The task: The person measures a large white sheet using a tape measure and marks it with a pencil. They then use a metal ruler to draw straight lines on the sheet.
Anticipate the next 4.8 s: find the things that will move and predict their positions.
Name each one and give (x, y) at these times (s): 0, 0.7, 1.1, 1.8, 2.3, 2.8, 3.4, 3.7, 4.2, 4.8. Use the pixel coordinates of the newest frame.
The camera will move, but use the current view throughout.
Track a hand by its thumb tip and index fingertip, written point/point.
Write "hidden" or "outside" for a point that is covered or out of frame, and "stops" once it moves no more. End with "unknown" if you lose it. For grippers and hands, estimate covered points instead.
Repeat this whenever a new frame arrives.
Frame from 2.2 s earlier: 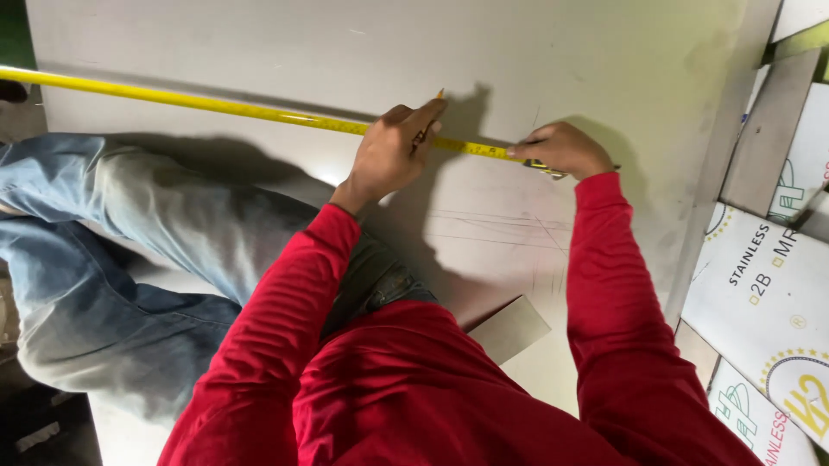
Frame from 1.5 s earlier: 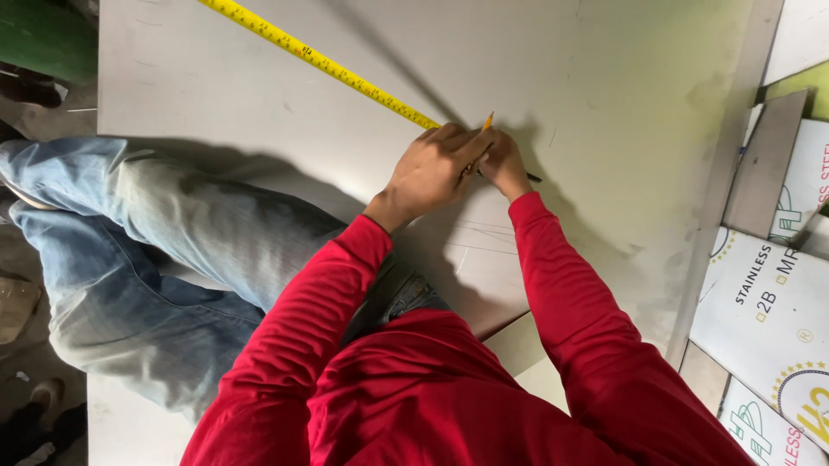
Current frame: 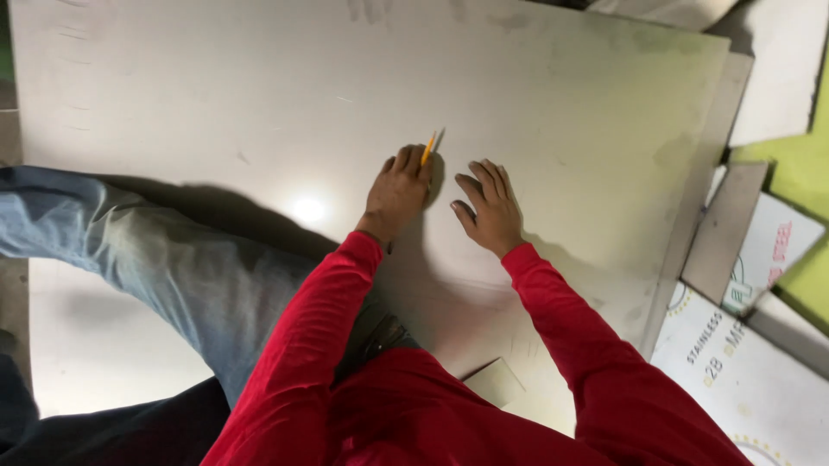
orange pencil: (427, 150) (445, 152) (437, 102) (422, 136) (424, 172) (426, 223) (369, 295) (386, 314) (338, 367) (432, 353)
long flat metal ruler: (494, 384) (494, 384) (494, 384) (494, 384) (494, 384) (494, 384) (420, 400) (438, 321) (441, 293) (506, 283)
small metal try square: hidden hidden (424, 369) (424, 369) (424, 369) (424, 369) (424, 369) (424, 369) (424, 369) (434, 351)
left hand: (424, 187)/(431, 158) (437, 176)/(447, 158) (413, 130)/(426, 120) (405, 145)/(418, 130) (438, 217)/(436, 168) (449, 252)/(440, 220) (407, 320)/(385, 290) (414, 347)/(398, 314) (391, 378)/(353, 365) (449, 375)/(440, 348)
right hand: (452, 200)/(457, 175) (449, 208)/(457, 172) (448, 213)/(452, 174) (449, 211)/(454, 175) (454, 226)/(455, 181) (484, 347)/(492, 305) (499, 360)/(466, 328) (564, 232)/(526, 197) (486, 218)/(534, 181) (498, 197)/(558, 156)

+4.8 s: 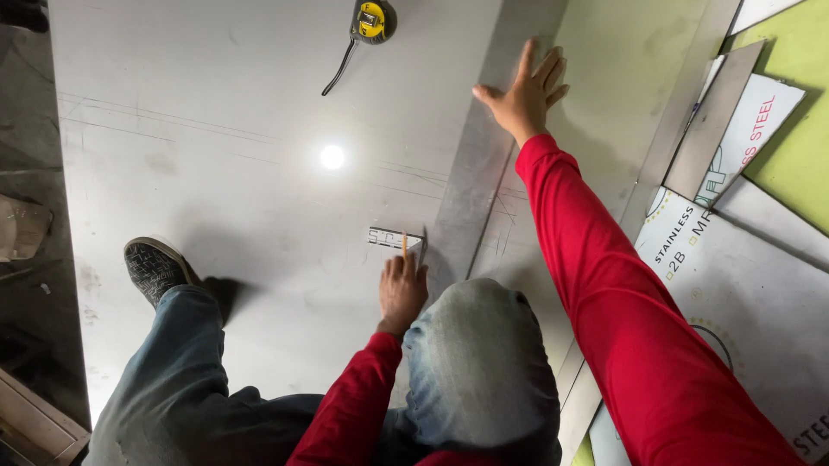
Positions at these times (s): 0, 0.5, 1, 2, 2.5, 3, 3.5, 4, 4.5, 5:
orange pencil: (405, 246) (343, 188) (434, 208) (471, 202) stops
long flat metal ruler: (477, 175) (464, 194) (468, 87) (495, 130) (508, 134) (519, 98) (524, 78) (519, 84) (515, 88) (517, 80)
small metal try square: (405, 242) (378, 210) (367, 192) stops
left hand: (420, 268)/(413, 242) (379, 216)/(350, 182) (478, 238)/(438, 203) (510, 234)/(473, 200) stops
right hand: (474, 86)/(538, 40) (476, 99)/(526, 46) (464, 61)/(528, 8) (494, 69)/(561, 4) (503, 45)/outside stops

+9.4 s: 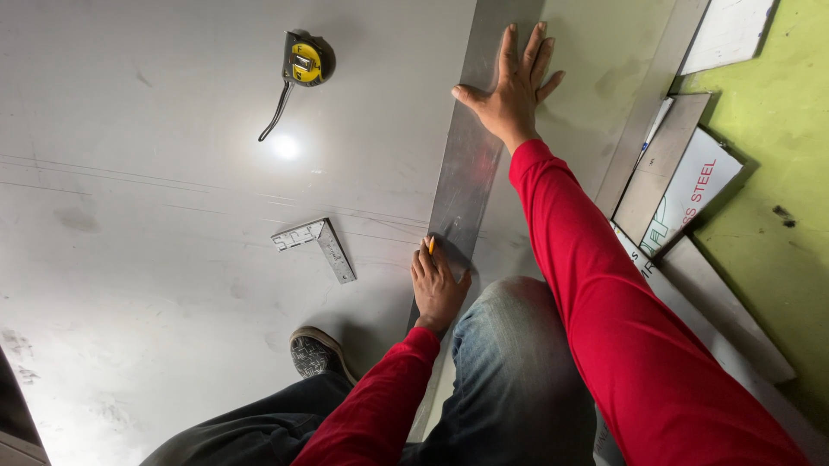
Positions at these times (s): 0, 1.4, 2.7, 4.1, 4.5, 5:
orange pencil: (431, 245) (415, 149) outside hidden hidden hidden
long flat metal ruler: (462, 197) (461, 215) (465, 205) stops
left hand: (467, 270)/(429, 237) (428, 137)/(432, 128) outside (446, 145)/(454, 117) (436, 190)/(444, 168) outside
right hand: (451, 87)/(516, 25) (466, 130)/(502, 29) stops

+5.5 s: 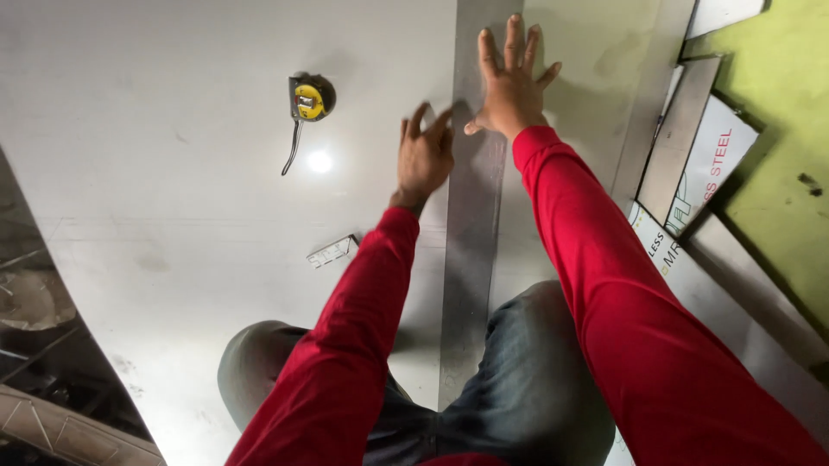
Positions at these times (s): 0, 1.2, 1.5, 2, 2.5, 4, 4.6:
yellow and black tape measure: (307, 98) (307, 98) (307, 98) (307, 98) (307, 98) (312, 85) (310, 148)
orange pencil: hidden hidden hidden (447, 105) (424, 167) (313, 74) (305, 133)
long flat metal ruler: (473, 214) (473, 214) (473, 214) (473, 214) (475, 207) (515, 216) (534, 197)
left hand: (448, 130)/(452, 106) (444, 251)/(446, 230) (447, 160)/(452, 135) (465, 133)/(456, 98) (451, 205)/(429, 164) (338, 139)/(319, 84) (328, 164)/(318, 140)
right hand: (466, 132)/(485, 31) (467, 133)/(486, 29) (467, 133)/(486, 30) (484, 122)/(485, 34) (436, 99)/(496, 35) (430, 200)/(438, 133) (422, 239)/(434, 188)

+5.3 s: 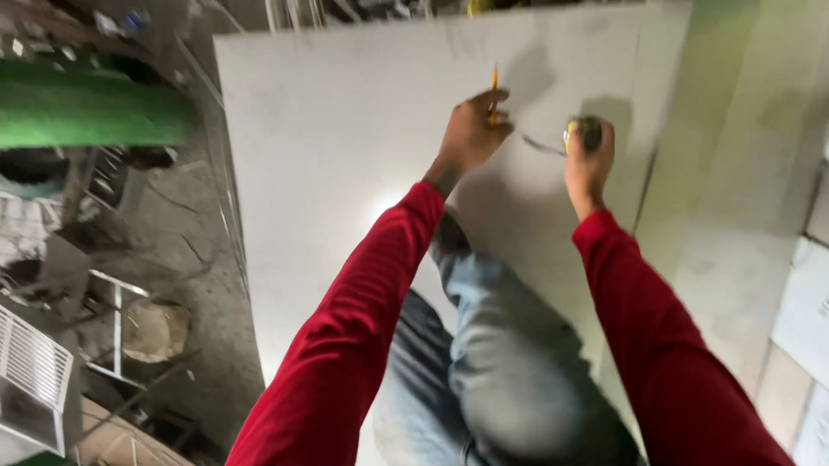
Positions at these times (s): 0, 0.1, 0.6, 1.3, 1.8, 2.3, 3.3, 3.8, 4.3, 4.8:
yellow and black tape measure: (586, 135) (583, 127) (578, 115) (576, 86) (573, 66) (596, 78) stops
orange pencil: (494, 96) (481, 74) (574, 39) (539, 43) (594, 29) outside outside outside outside outside
left hand: (509, 124)/(510, 91) (489, 112)/(498, 77) (578, 46)/(584, 39) (547, 51)/(539, 56) (576, 60)/(573, 58) outside outside/(634, 3) (632, 0)/(631, 6) outside outside
right hand: (576, 124)/(584, 119) (563, 127)/(591, 113) (551, 123)/(582, 104) (550, 92)/(579, 77) (556, 71)/(584, 46) (584, 83)/(600, 46) stops

